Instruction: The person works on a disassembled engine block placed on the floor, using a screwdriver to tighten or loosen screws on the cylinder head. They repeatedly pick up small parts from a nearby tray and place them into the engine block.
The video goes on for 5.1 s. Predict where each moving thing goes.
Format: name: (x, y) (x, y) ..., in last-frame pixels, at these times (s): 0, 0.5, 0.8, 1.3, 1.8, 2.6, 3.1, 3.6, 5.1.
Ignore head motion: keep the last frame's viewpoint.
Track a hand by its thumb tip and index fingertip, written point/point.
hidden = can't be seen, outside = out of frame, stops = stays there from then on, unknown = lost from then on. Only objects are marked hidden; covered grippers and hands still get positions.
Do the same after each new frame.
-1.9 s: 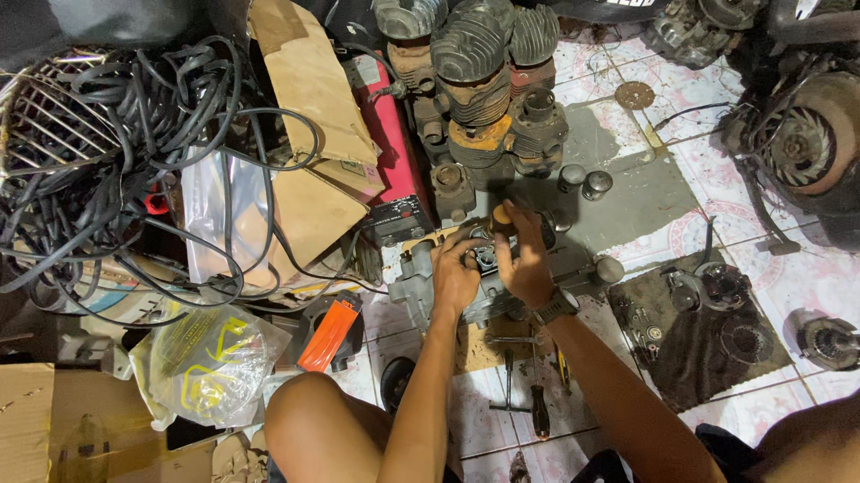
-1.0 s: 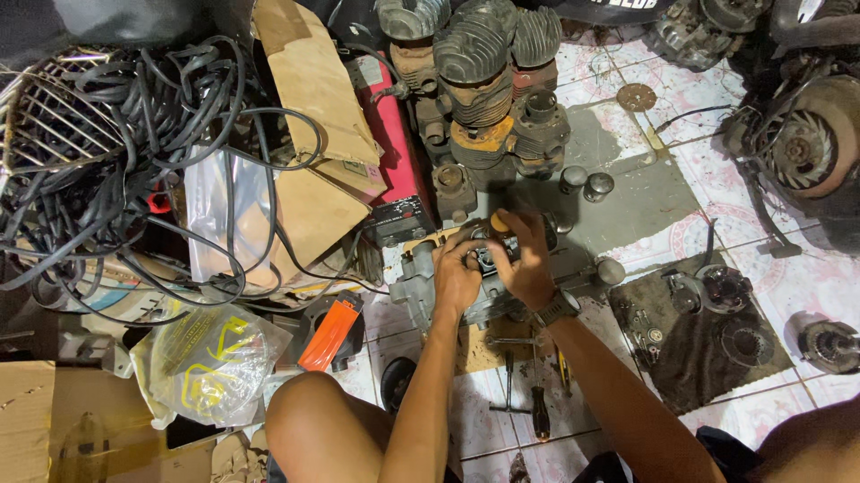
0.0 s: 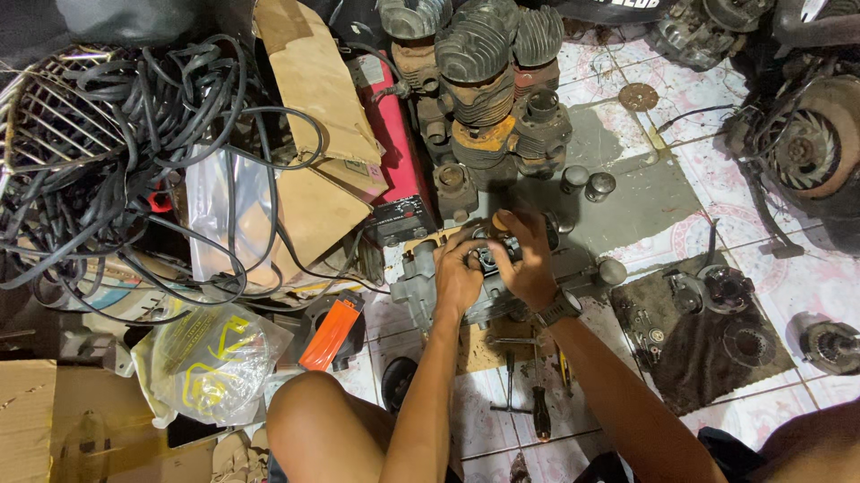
right hand: (492, 240)/(500, 209) (500, 235)/(509, 205) (503, 234)/(509, 205) (494, 239)/(502, 208) (499, 234)/(504, 205) (496, 240)/(504, 211) (492, 242)/(505, 210) (513, 235)/(515, 204) (514, 235)/(519, 201)

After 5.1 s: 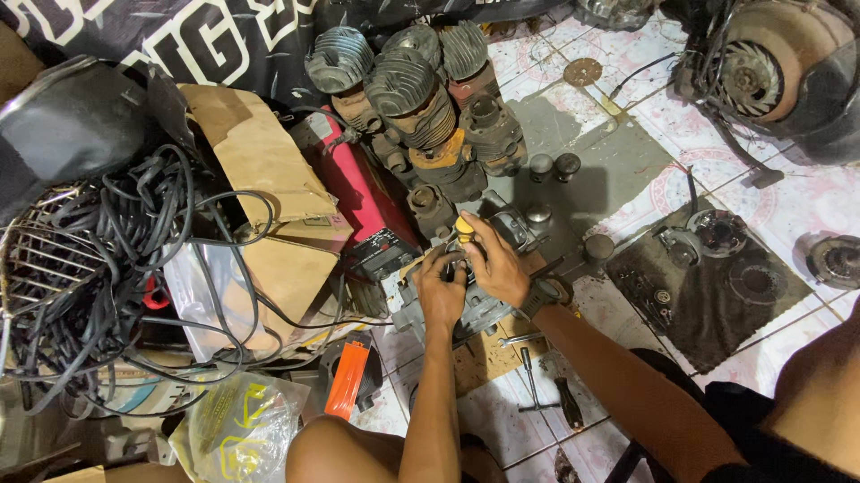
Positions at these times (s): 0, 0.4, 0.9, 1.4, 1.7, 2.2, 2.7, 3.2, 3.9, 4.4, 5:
yellow and black screwdriver: (465, 229) (481, 222) (535, 226) (551, 270) (599, 263) (705, 293) (689, 319) (713, 244) (512, 221) (479, 226) (465, 232)
left hand: (462, 270)/(462, 260) (460, 267)/(460, 259) (460, 256)/(459, 253) (520, 258)/(521, 250) (564, 251)/(562, 244) (618, 264)/(621, 260) (617, 272)/(618, 273) (583, 249)/(584, 240) (441, 257)/(448, 247) (447, 263)/(463, 253) (449, 264)/(464, 253)
right hand: (468, 243)/(461, 211) (479, 238)/(482, 206) (522, 234)/(538, 211) (531, 271)/(531, 255) (576, 269)/(573, 254) (689, 299)/(699, 289) (670, 312)/(684, 313) (700, 244)/(711, 237) (502, 238)/(514, 209) (468, 239)/(475, 211) (453, 244)/(460, 217)

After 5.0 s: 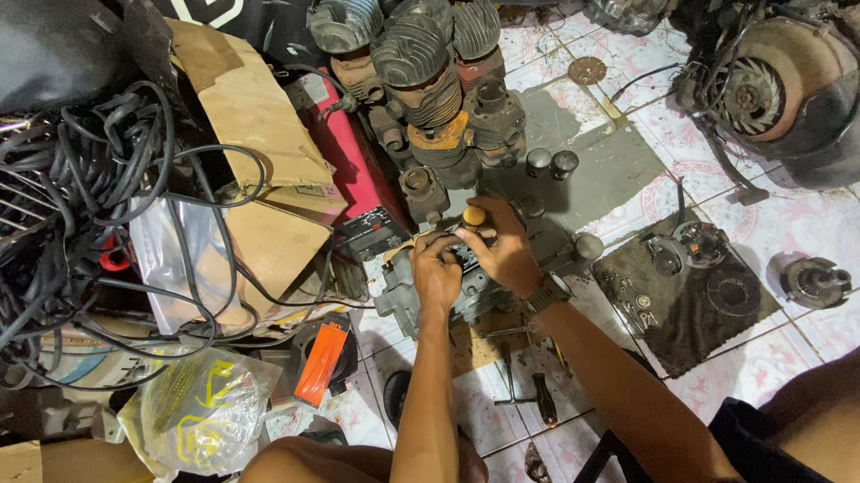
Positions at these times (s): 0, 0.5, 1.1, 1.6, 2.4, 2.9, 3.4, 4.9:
right hand: (458, 230)/(470, 202) (455, 225)/(458, 205) (455, 208)/(456, 216) (456, 209)/(457, 218) (471, 216)/(462, 203) (461, 225)/(453, 207) (461, 226)/(449, 211) (455, 226)/(447, 214)

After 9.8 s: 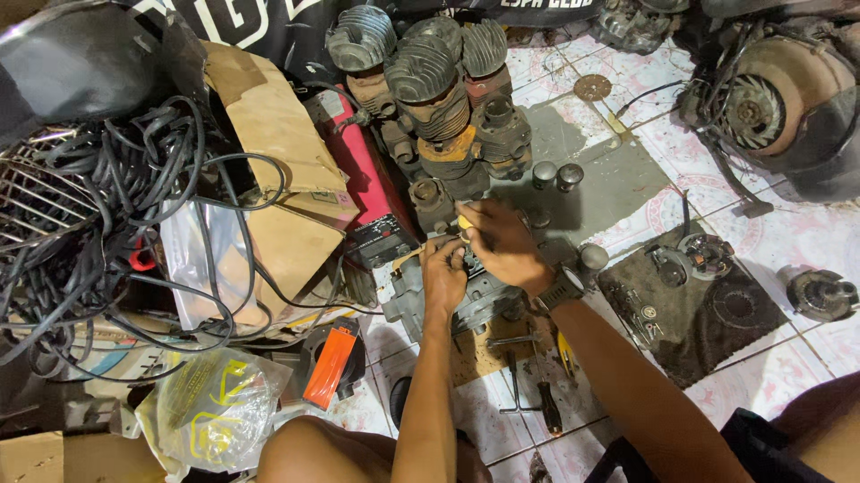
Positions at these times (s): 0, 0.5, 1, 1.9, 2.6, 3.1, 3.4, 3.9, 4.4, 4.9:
yellow and black screwdriver: (465, 224) (469, 227) (469, 225) (472, 224) (467, 226) (468, 225) (468, 224) (474, 214) (493, 206) (523, 216)
right hand: (467, 227)/(450, 212) (463, 235)/(457, 215) (469, 229)/(455, 212) (466, 229)/(459, 209) (468, 234)/(453, 213) (464, 240)/(455, 210) (465, 235)/(455, 205) (469, 232)/(460, 202) (487, 221)/(494, 186) (527, 230)/(520, 228)

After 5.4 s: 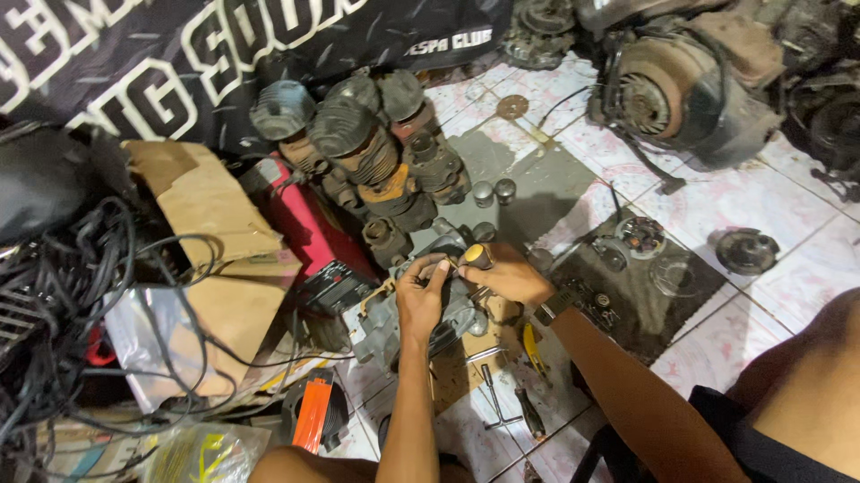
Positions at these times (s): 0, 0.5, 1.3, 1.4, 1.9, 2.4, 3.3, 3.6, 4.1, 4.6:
yellow and black screwdriver: (474, 256) (520, 245) (637, 300) (633, 306) (634, 304) (572, 249) (478, 261) (471, 265) (476, 271) (451, 301)
left hand: (444, 264)/(445, 254) (496, 251)/(494, 240) (574, 286)/(577, 284) (574, 293)/(576, 289) (593, 307)/(598, 303) (565, 309)/(568, 305) (472, 304)/(464, 314) (466, 313)/(457, 325) (463, 316)/(460, 316) (437, 322)/(430, 311)
right hand: (455, 267)/(465, 268) (505, 265)/(510, 256) (607, 304)/(636, 287) (610, 312)/(627, 309) (617, 301)/(631, 302) (564, 257)/(569, 267) (455, 262)/(466, 283) (452, 270)/(463, 290) (469, 280)/(471, 287) (434, 320)/(430, 296)

